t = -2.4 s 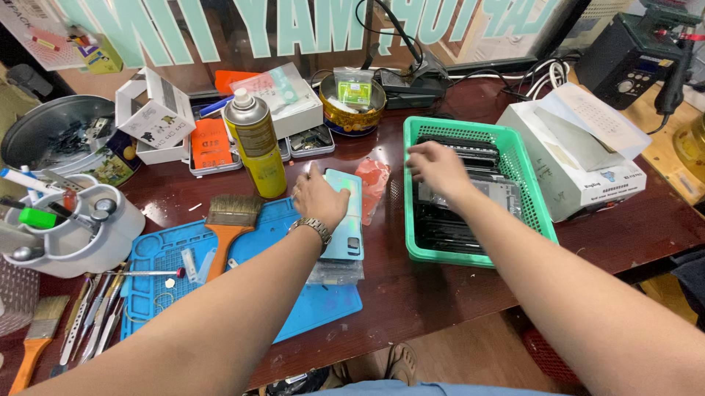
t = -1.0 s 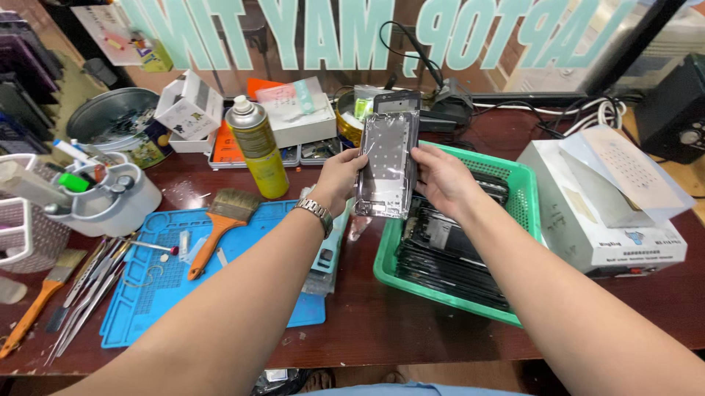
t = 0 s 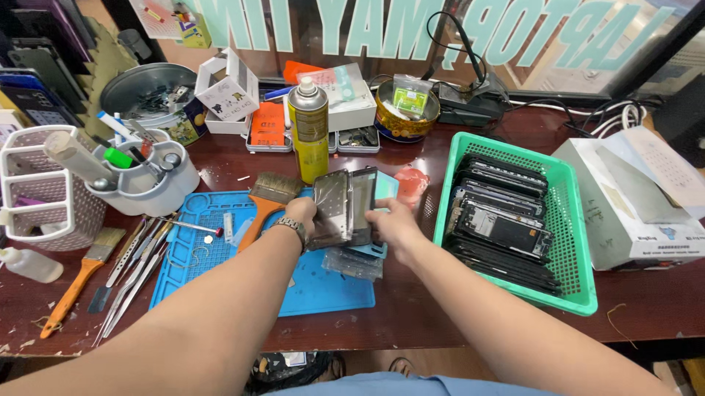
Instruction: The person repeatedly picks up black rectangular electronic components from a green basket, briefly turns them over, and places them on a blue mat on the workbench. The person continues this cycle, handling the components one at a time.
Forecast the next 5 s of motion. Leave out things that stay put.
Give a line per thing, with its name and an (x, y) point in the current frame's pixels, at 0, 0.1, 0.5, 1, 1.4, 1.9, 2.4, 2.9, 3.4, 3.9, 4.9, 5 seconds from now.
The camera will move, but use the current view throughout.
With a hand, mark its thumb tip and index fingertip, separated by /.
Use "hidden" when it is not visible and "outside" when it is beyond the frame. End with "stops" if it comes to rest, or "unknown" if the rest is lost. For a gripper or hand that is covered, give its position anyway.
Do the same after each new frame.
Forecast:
phone screens in clear plastic sleeves: (343, 207) (335, 209) (328, 212) (338, 202) stops
stack of black phone frames: (501, 264) (501, 264) (501, 264) (501, 264) (501, 264) (502, 244) (508, 243) (514, 245) (527, 231) (540, 188) (541, 181) (536, 182)
left hand: (318, 202)/(323, 204) (317, 205)/(324, 208) (329, 207)/(327, 211) (483, 216)/(479, 193) (481, 267)/(498, 231) (469, 267)/(492, 218) (475, 253)/(491, 216) (480, 261)/(493, 222) (505, 213)/(513, 167) (519, 129)/(487, 140) (492, 143)/(527, 160) (494, 142)/(532, 159)
right hand: (367, 213)/(370, 206) (353, 213)/(358, 205) (338, 215)/(346, 194) (494, 228)/(494, 207) (545, 283)/(529, 240) (515, 277)/(516, 226) (519, 269)/(505, 223) (528, 271)/(523, 232) (540, 234)/(514, 215) (556, 182)/(526, 190) (581, 167)/(554, 160) (570, 174)/(550, 163)

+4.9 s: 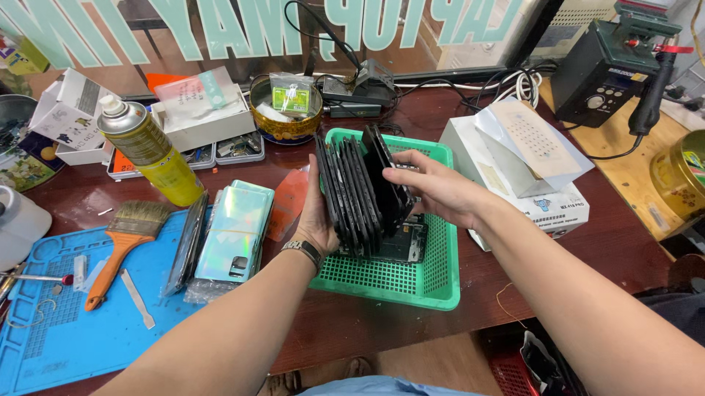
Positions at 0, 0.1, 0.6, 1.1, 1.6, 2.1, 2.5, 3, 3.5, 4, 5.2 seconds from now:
stack of black phone frames: (361, 189) (356, 192) (257, 187) (109, 300) (133, 261) (135, 260) (113, 253) stops
stack of silver, blue and black phone frames: (399, 240) (399, 240) (399, 240) (399, 240) (399, 240) (399, 240) (399, 240) (381, 220) (375, 225) (372, 210) (119, 254)
left hand: (311, 154)/(363, 164) (312, 153)/(365, 163) (231, 139)/(272, 160) (114, 252)/(136, 276) (138, 223)/(156, 244) (133, 224)/(128, 229) (261, 185)/(262, 174) (362, 243)/(370, 174) (351, 258)/(365, 203) (344, 231)/(362, 168) (50, 223)/(134, 217)
right hand: (385, 174)/(384, 163) (377, 182)/(382, 166) (234, 195)/(271, 168) (94, 287)/(114, 286) (124, 253)/(126, 263) (135, 253)/(140, 258) (298, 184)/(309, 173) (392, 246)/(390, 179) (389, 259)/(378, 207) (379, 243)/(384, 199) (115, 248)/(166, 228)

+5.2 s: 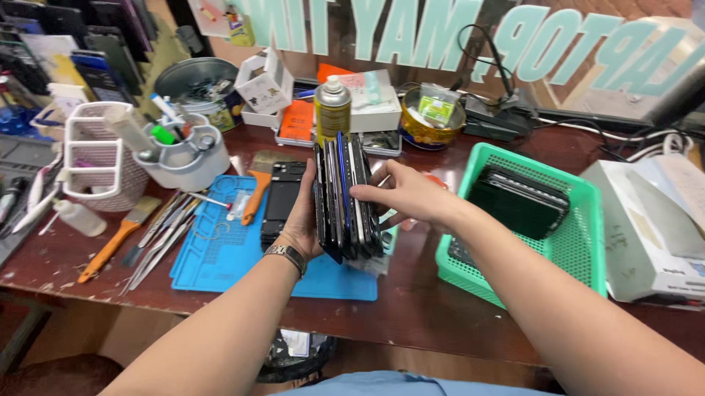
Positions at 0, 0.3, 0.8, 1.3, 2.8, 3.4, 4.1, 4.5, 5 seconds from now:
stack of silver, blue and black phone frames: (347, 198) (233, 209) (225, 225) (228, 227) (220, 238) stops
small stack of black phone screens: (520, 202) (520, 202) (520, 202) (520, 202) (520, 202) (514, 200) (515, 205) (520, 206) (507, 161)
left hand: (308, 159)/(355, 173) (217, 170)/(255, 191) (253, 206)/(208, 202) (233, 203)/(222, 217) (419, 169)/(422, 164) (513, 199)/(493, 203) (497, 194)/(493, 205) (499, 183)/(493, 199) (498, 132)/(508, 145)
right hand: (358, 191)/(375, 188) (253, 207)/(270, 207) (232, 225)/(227, 231) (240, 239)/(247, 243) (474, 193)/(484, 180) (536, 209)/(549, 173) (535, 228)/(537, 188) (537, 211)/(536, 204) (525, 150)/(501, 164)

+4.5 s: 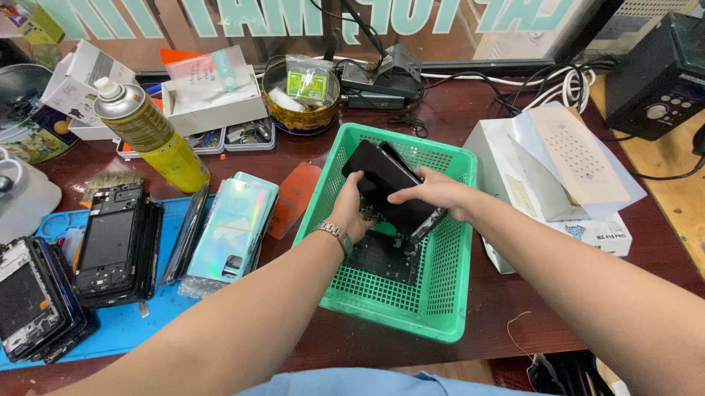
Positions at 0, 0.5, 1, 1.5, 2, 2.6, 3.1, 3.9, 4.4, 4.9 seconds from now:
small stack of black phone screens: (394, 189) (340, 154) (130, 232) (107, 227) (127, 224) (89, 250) stops
black phone screen with silver and black backing: hidden hidden hidden hidden (71, 233) (7, 243) outside outside (80, 212) (307, 180)
left hand: (361, 171)/(370, 185) (325, 121)/(346, 131) (106, 203)/(141, 210) (88, 206)/(115, 215) (87, 210)/(108, 208) (93, 227)/(66, 224) outside outside (124, 205)/(149, 191) (350, 219)/(338, 174)
right hand: (395, 200)/(406, 186) (331, 147)/(321, 164) (96, 229)/(109, 241) (62, 227)/(96, 228) (132, 204)/(152, 202) (112, 205)/(110, 194) (24, 205)/(21, 199) (44, 180)/(45, 182) (212, 168)/(215, 167) (357, 168)/(358, 158)

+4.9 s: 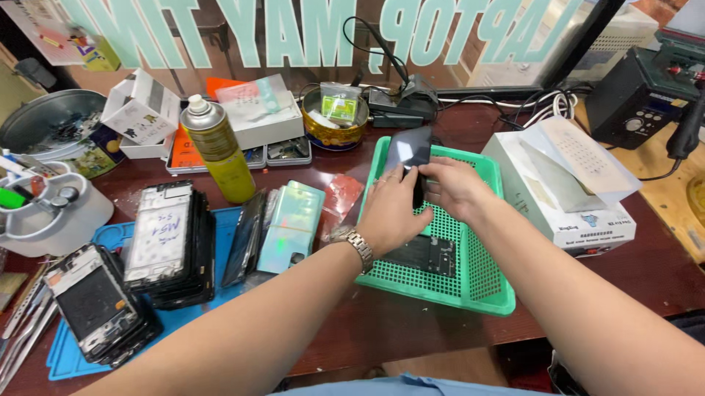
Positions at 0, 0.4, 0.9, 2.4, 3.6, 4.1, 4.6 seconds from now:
black phone screen with silver and black backing: (405, 165) (436, 170) (434, 161) (440, 164) stops
black phone screen with dark metal backing: (419, 254) (419, 254) (419, 254) (434, 243) (413, 184) (431, 171) (428, 174)
left hand: (424, 206)/(411, 168) (414, 184)/(408, 187) (410, 180)/(408, 184) (435, 255)/(412, 247) (385, 175)/(386, 166) (409, 184)/(405, 188) (415, 181)/(412, 183)
right hand: (420, 165)/(416, 159) (444, 169)/(435, 158) (444, 168)/(436, 153) (478, 189)/(472, 196) (437, 200)/(432, 190) (467, 173)/(455, 165) (459, 172)/(453, 160)

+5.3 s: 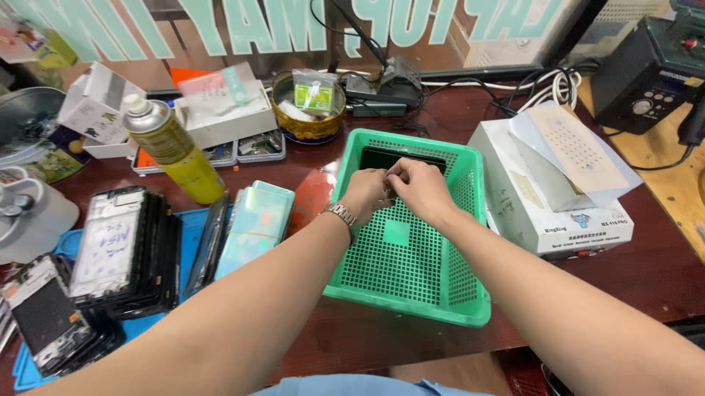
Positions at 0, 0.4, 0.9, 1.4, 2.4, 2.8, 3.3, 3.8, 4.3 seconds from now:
phone screen with silver back marked M51: (108, 243) (108, 243) (116, 242) (174, 216) (167, 216) (296, 184) (396, 191) (416, 173) (415, 175)
left hand: (385, 173)/(392, 175) (281, 166)/(286, 157) (85, 222)/(90, 220) (104, 241)/(104, 236) (158, 169)/(172, 179) (264, 156)/(272, 155) (396, 191)/(397, 170) (394, 160)/(400, 160) (391, 172)/(398, 159)
right hand: (391, 178)/(391, 176) (284, 178)/(291, 173) (133, 239)/(163, 226) (195, 223)/(191, 224) (155, 210)/(106, 234) (331, 196)/(317, 200) (427, 176)/(427, 172) (434, 182)/(445, 173) (432, 184)/(445, 175)

